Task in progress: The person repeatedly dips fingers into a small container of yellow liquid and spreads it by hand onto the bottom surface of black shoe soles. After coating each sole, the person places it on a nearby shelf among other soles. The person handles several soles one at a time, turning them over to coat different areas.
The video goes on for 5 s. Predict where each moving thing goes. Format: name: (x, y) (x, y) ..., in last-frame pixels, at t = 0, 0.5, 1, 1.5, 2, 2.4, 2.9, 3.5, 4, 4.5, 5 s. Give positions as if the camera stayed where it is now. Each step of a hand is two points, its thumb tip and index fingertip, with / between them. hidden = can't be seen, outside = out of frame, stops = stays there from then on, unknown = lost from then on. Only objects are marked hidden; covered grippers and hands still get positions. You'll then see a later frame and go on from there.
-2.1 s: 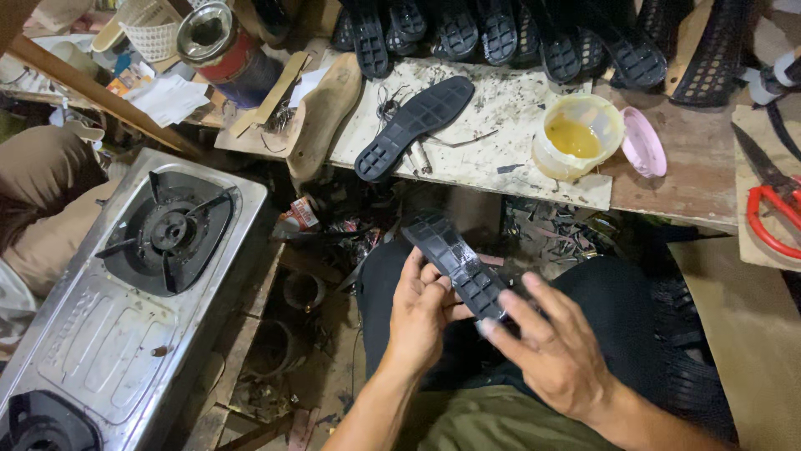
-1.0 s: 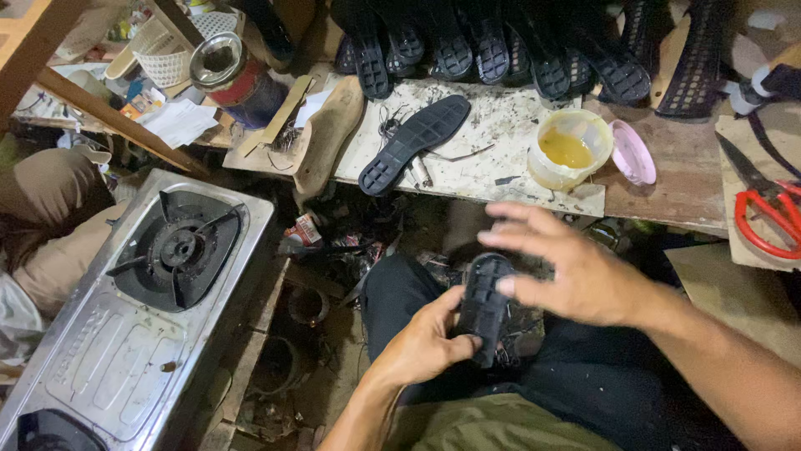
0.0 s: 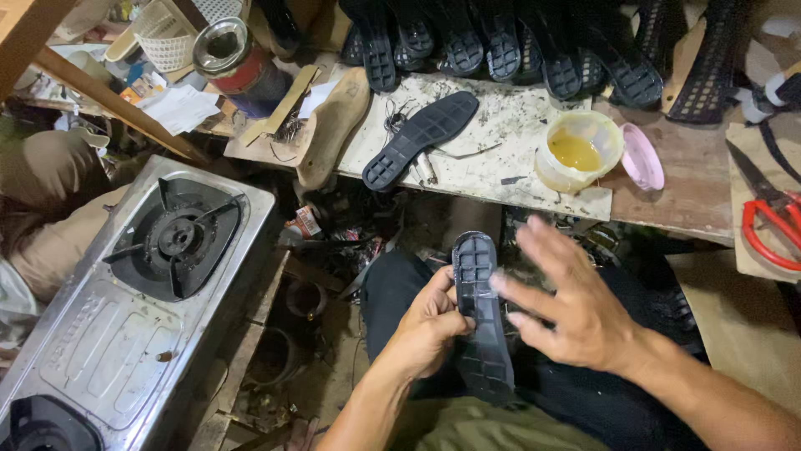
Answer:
black shoe sole: (482, 316) (484, 329) (483, 324) (494, 327) (469, 314) (444, 297) (445, 314) (486, 320) (473, 310) (477, 321) (480, 322)
left hand: (470, 325)/(481, 268) (472, 336)/(487, 282) (474, 330)/(488, 273) (480, 341)/(498, 285) (457, 319)/(467, 266) (431, 318)/(435, 269) (428, 320)/(443, 284) (469, 323)/(487, 293) (456, 313)/(470, 280) (460, 339)/(477, 283) (461, 332)/(479, 280)
right hand: (516, 318)/(497, 282) (542, 307)/(502, 285) (524, 301)/(495, 305) (536, 279)/(494, 258) (535, 310)/(490, 310) (559, 182)/(574, 145) (584, 165)/(596, 196) (532, 305)/(488, 291) (527, 322)/(499, 328) (517, 314)/(493, 293) (520, 318)/(486, 316)

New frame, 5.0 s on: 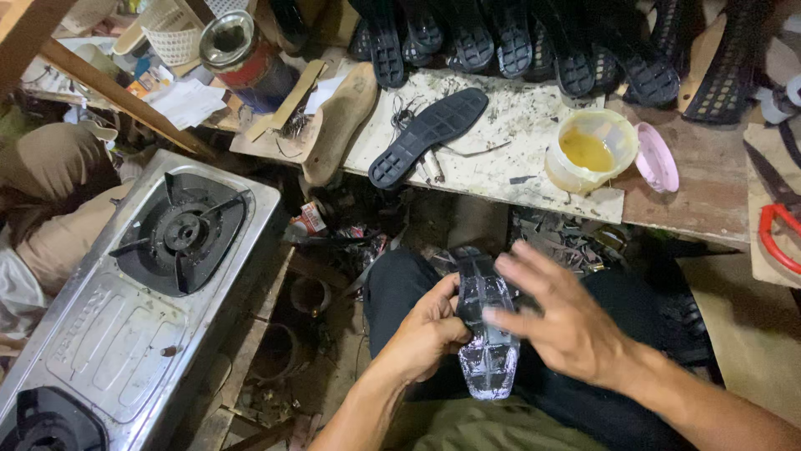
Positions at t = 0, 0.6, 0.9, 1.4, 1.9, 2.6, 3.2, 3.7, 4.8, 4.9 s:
black shoe sole: (486, 323) (484, 321) (478, 307) (489, 318) (509, 349) (691, 51) stops
left hand: (466, 333)/(486, 280) (463, 334)/(485, 273) (459, 323)/(478, 258) (460, 351)/(496, 297) (421, 355)/(457, 305) (405, 336)/(406, 299) (396, 293)/(399, 300) (400, 259)/(387, 223) (412, 139)/(404, 136) (407, 141)/(402, 138)
right hand: (526, 319)/(492, 318) (542, 300)/(514, 292) (541, 322)/(514, 324) (565, 327)/(538, 285) (565, 341)/(514, 301) (684, 103)/(734, 22) (651, 262)/(669, 216) (623, 357)/(638, 318) (526, 362)/(537, 322) (526, 361)/(537, 320)

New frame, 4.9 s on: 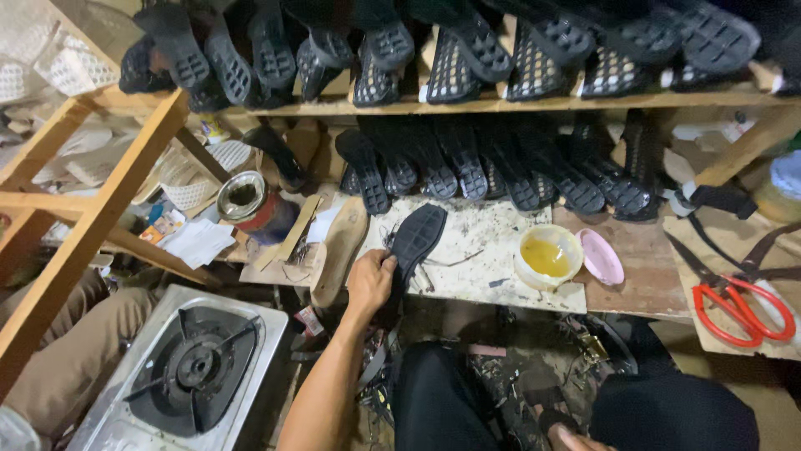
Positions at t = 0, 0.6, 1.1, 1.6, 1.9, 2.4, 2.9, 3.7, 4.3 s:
black shoe sole: (412, 248) (521, 371) (517, 428) (460, 404) (463, 405) (456, 395) (451, 396) (505, 390) (506, 361)
left hand: (395, 253)/(390, 249) (475, 380)/(476, 378) outside/(521, 411) (460, 413)/(468, 394) (465, 419)/(472, 400) (456, 402)/(459, 381) (446, 388)/(454, 372) (495, 373)/(513, 345) (487, 341)/(502, 323)
right hand: (539, 450)/(540, 403) (564, 415)/(585, 360) (519, 423)/(539, 356) (551, 384)/(552, 345) (576, 360)/(570, 326) (547, 304)/(551, 264) (543, 293)/(553, 268) (559, 337)/(526, 320) (547, 362)/(520, 342)

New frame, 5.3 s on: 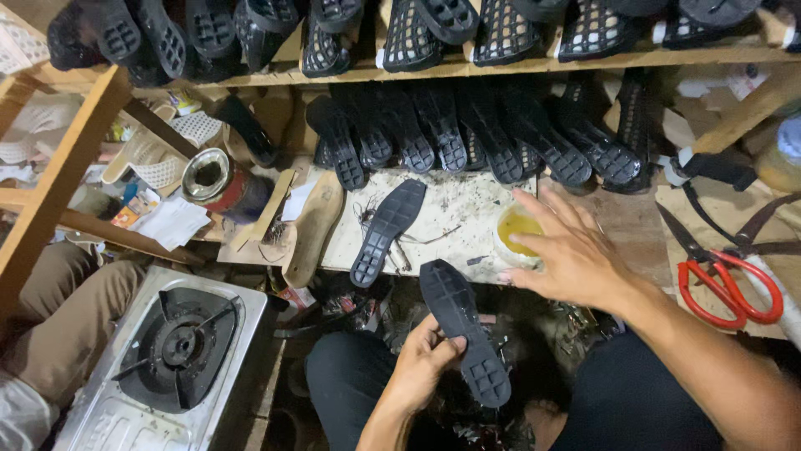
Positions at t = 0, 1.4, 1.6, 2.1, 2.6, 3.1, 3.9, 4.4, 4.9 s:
black shoe sole: (464, 332) (464, 293) (474, 304) (454, 281) (503, 370) (485, 343) (486, 348) (481, 346) (479, 335)
left hand: (462, 341)/(473, 317) (457, 328)/(470, 278) (464, 325)/(475, 277) (462, 308)/(452, 269) (423, 345)/(468, 331) (484, 362)/(486, 310) (474, 356)/(486, 298) (478, 353)/(483, 298) (476, 339)/(476, 299)
right hand: (511, 282)/(516, 239) (520, 349)/(492, 352) (526, 329)/(494, 321) (520, 340)/(492, 329) (547, 321)/(540, 247) (509, 275)/(512, 233) (516, 336)/(482, 320) (524, 333)/(488, 326) (534, 316)/(505, 311)

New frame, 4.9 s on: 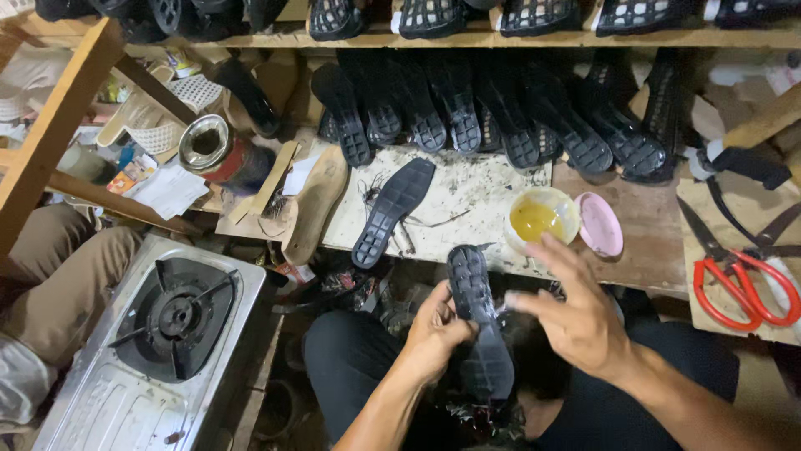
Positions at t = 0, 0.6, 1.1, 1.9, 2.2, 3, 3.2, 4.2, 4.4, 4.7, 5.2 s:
black shoe sole: (481, 322) (469, 323) (466, 301) (472, 322) (460, 289) (453, 275) (451, 274) (437, 353) (440, 351) (457, 346) (457, 331)
left hand: (478, 326)/(481, 286) (456, 342)/(473, 294) (456, 316)/(464, 276) (459, 347)/(477, 289) (459, 329)/(463, 268) (456, 309)/(442, 249) (470, 310)/(453, 255) (378, 331)/(448, 293) (373, 328)/(449, 287) (383, 315)/(470, 280) (383, 304)/(464, 270)
right hand: (540, 307)/(511, 301) (523, 291)/(520, 283) (514, 345)/(494, 315) (527, 319)/(497, 308) (522, 316)/(492, 319) (521, 330)/(488, 327) (509, 322)/(506, 271) (525, 254)/(542, 232) (539, 270)/(543, 273) (483, 359)/(467, 329) (468, 371)/(458, 344)

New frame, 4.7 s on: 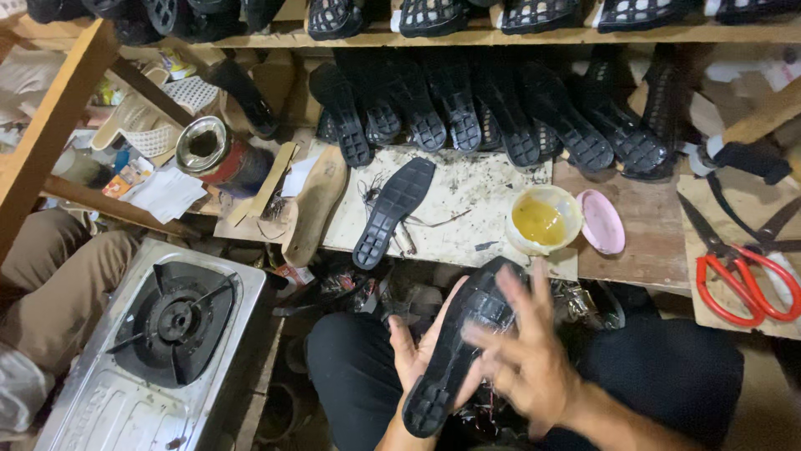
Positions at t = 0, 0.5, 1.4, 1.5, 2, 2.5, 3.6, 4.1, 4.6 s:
black shoe sole: (461, 346) (458, 331) (428, 296) (445, 286) (663, 86) (678, 95) (662, 107) stops
black shoe sole: (394, 210) (394, 210) (394, 210) (394, 210) (394, 210) (394, 210) (475, 300) (475, 343) (467, 345)
left hand: (385, 316)/(472, 280) (384, 305)/(465, 269) (381, 312)/(388, 253) (377, 312)/(388, 252) (393, 328)/(409, 285) (406, 325)/(414, 293) (462, 308)/(457, 317) (460, 357)/(472, 343) (462, 336)/(481, 322)
right hand: (486, 359)/(470, 329) (472, 371)/(461, 344) (454, 384)/(459, 310) (469, 366)/(475, 294) (644, 120)/(676, 61) (664, 151)/(645, 89) (518, 300)/(538, 238) (503, 308)/(520, 241) (516, 250)/(526, 207)

